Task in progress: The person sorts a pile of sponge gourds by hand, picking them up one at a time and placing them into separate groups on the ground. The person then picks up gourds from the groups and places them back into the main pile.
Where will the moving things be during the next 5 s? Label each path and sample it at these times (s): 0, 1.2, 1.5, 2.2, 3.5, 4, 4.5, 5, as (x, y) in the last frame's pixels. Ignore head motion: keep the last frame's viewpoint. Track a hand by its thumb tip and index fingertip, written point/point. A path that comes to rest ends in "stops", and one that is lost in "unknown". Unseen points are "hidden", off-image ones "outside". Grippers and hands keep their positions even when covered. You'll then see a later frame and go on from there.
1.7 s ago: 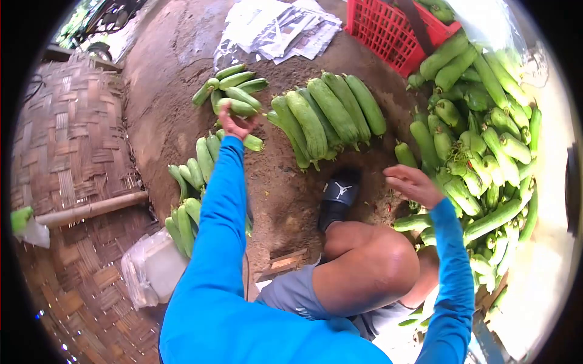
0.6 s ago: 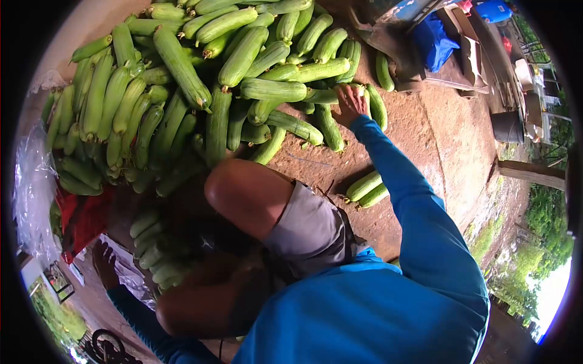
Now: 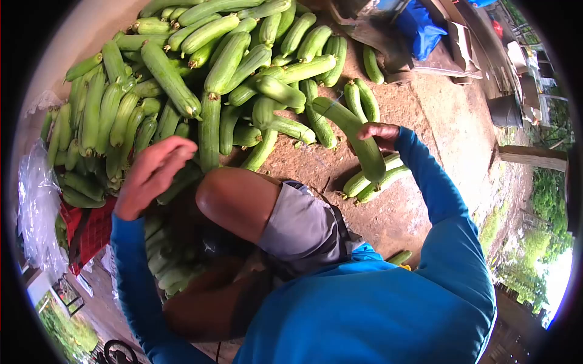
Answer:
curved sponge gourd: (353, 135) (112, 252) (166, 313) (147, 245) (145, 235) stops
dark green sponge gourd: (318, 116) (299, 114) (340, 127) (126, 232) (130, 216) stops
left hand: (185, 149)/(192, 149) (100, 274)/(110, 262) (157, 326)/(159, 315) (132, 265)/(139, 259) (166, 251)/(175, 245) (174, 246)/(182, 242) (168, 208)/(170, 206) (216, 155)/(194, 156)
right hand: (362, 131)/(352, 133) (317, 141)/(324, 128) (354, 126)/(350, 131) (128, 240)/(133, 228) (180, 219)/(181, 216) (186, 198)/(188, 196) (215, 147)/(216, 146) (214, 131)/(216, 136)

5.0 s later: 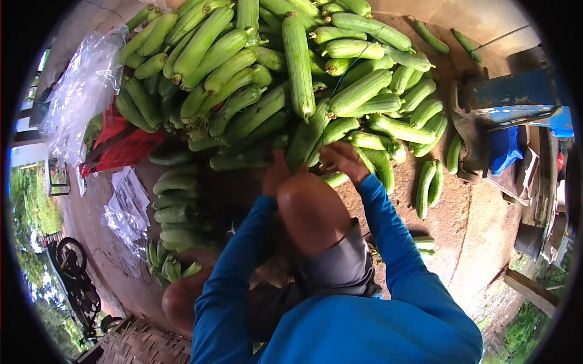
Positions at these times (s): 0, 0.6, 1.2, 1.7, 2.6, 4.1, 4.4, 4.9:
large sponge gourd: (308, 136) (280, 152) (452, 221) (411, 269) (438, 282) (377, 322) (385, 315) (384, 299)
long thick sponge gourd: (298, 64) (298, 64) (298, 64) (274, 59) (434, 156) (373, 311) (384, 310) (394, 295)
left hand: (304, 162)/(280, 149) (256, 175)/(257, 180) (270, 97)/(258, 92) (277, 85)/(258, 77) (407, 172)/(404, 153) (239, 138)/(234, 135) (228, 128)/(221, 123) (457, 241)/(450, 230)
right hand: (325, 147)/(319, 150) (300, 128)/(283, 127) (453, 214)/(445, 209) (411, 263)/(405, 267) (435, 221)/(435, 210) (376, 308)/(373, 311) (389, 307)/(383, 303) (403, 292)/(395, 291)

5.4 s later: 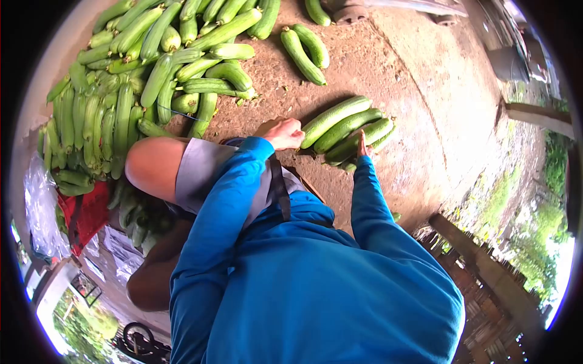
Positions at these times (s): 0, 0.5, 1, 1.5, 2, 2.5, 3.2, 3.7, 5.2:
large sponge gourd: (373, 148) (370, 155) (360, 157) hidden hidden hidden hidden hidden hidden
plump pale sponge gourd: (157, 79) (157, 79) (155, 77) (148, 74) (112, 104) (86, 133) (118, 247) (160, 284) (213, 309)
stubby sponge gourd: (232, 52) (232, 52) (232, 52) (235, 52) (255, 43) (121, 113) (136, 209) (168, 239) (164, 273)
left hand: (302, 131)/(294, 131) (295, 119)/(291, 116) (144, 91)/(135, 82) (143, 89)/(139, 86) (105, 108)/(122, 104) (91, 150)/(85, 136) (118, 252)/(123, 245) (159, 291)/(155, 280) (211, 308)/(220, 304)
right hand: (361, 131)/(362, 131) (355, 144)/(366, 137) (367, 134)/(370, 147) (232, 58)/(232, 37) (238, 41)/(243, 36) (87, 112)/(89, 117) (113, 248)/(123, 244) (142, 271)/(152, 266) (120, 226)/(128, 223)

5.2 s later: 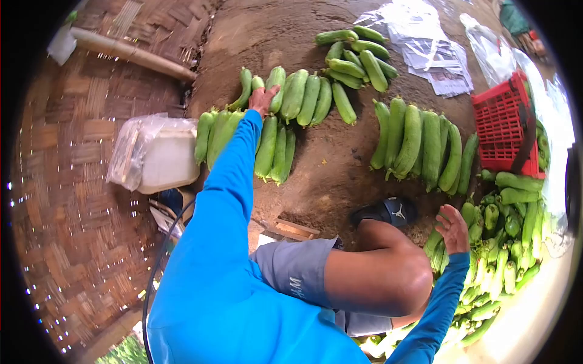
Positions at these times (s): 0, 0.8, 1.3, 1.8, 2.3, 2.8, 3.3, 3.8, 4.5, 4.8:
slender sponge gourd: (421, 278) (421, 278) (419, 276) (429, 271) (449, 200) (245, 115) (236, 126) (233, 137) stops
medium sponge gourd: hidden hidden hidden hidden hidden hidden (446, 290) (444, 195) (320, 125) (289, 142)
left hand: (279, 85)/(270, 92) (302, 81)/(289, 72) (450, 186)/(449, 181) (428, 271)/(436, 263) (432, 219)/(434, 200) (252, 137)/(236, 127) (254, 137)/(241, 123) (446, 203)/(444, 197) (321, 125)/(325, 131) (296, 145)/(292, 142)
right hand: (457, 211)/(447, 204) (416, 307)/(415, 296) (412, 279)/(407, 278) (425, 270)/(431, 263) (442, 271)/(445, 261) (408, 307)/(427, 298) (436, 298)/(453, 292) (456, 194)/(445, 192) (431, 189)/(424, 186) (443, 195)/(436, 193)

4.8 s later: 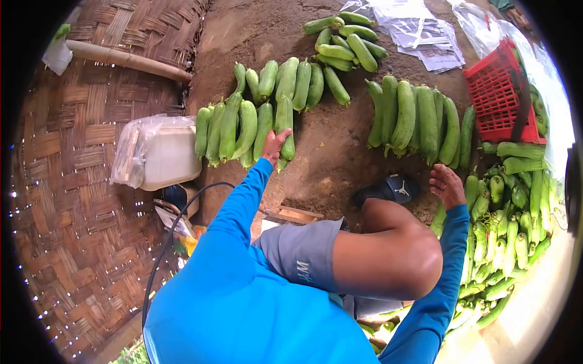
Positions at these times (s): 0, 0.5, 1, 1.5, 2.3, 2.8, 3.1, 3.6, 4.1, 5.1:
medium sponge gourd: (284, 126) (297, 136) (305, 142) stops
slightly bent sponge gourd: (479, 242) (479, 242) (479, 242) (479, 242) (493, 235) (445, 162) (356, 115) (285, 134) (293, 145) (293, 145)
small plump sponge gourd: hidden hidden hidden hidden (497, 255) (476, 264) (481, 236) (462, 174) (354, 110) (338, 42)
left hand: (291, 128)/(287, 126) (302, 144)/(285, 138) (322, 170)/(315, 163) (475, 222)/(475, 217) (491, 252)/(493, 234) (439, 166)/(435, 169) (344, 129)/(346, 132) (284, 150)/(278, 151) (349, 95)/(361, 99) (338, 39)/(339, 44)
right hand: (444, 165)/(436, 164) (448, 182)/(441, 182) (453, 195)/(448, 192) (454, 267)/(449, 262) (505, 259)/(490, 251) (473, 277)/(467, 268) (479, 255)/(468, 247) (470, 190)/(455, 189) (382, 145)/(379, 138) (463, 226)/(459, 224)

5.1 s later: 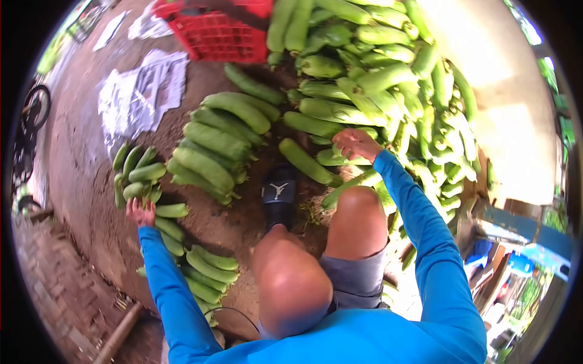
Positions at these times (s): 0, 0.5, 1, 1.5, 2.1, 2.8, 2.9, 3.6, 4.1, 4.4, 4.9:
straight ridged sponge gourd: (384, 78) (384, 81) (242, 161) (198, 276) (202, 282) hidden hidden hidden hidden hidden hidden
long sponge gourd: (307, 163) (307, 163) (307, 163) (302, 162) (294, 160) (409, 163) (442, 183) (389, 300) (384, 306) (406, 305) (406, 305)
left hand: (128, 198)/(135, 193) (170, 154)/(170, 147) (246, 162)/(243, 153) (203, 268)/(197, 279) (197, 276)/(200, 287) (227, 198)/(235, 206) (259, 177)/(262, 189) (408, 297)/(407, 293) (413, 268)/(409, 265) (427, 233)/(423, 234) (420, 231)/(409, 238)
right hand: (337, 137)/(335, 138) (379, 75)/(359, 83) (274, 188)/(275, 176) (241, 179)/(248, 178) (290, 169)/(305, 148) (431, 147)/(417, 135) (461, 177)/(449, 161) (396, 298)/(392, 294) (394, 296)/(390, 305) (417, 239)/(414, 241) (413, 244)/(407, 244)

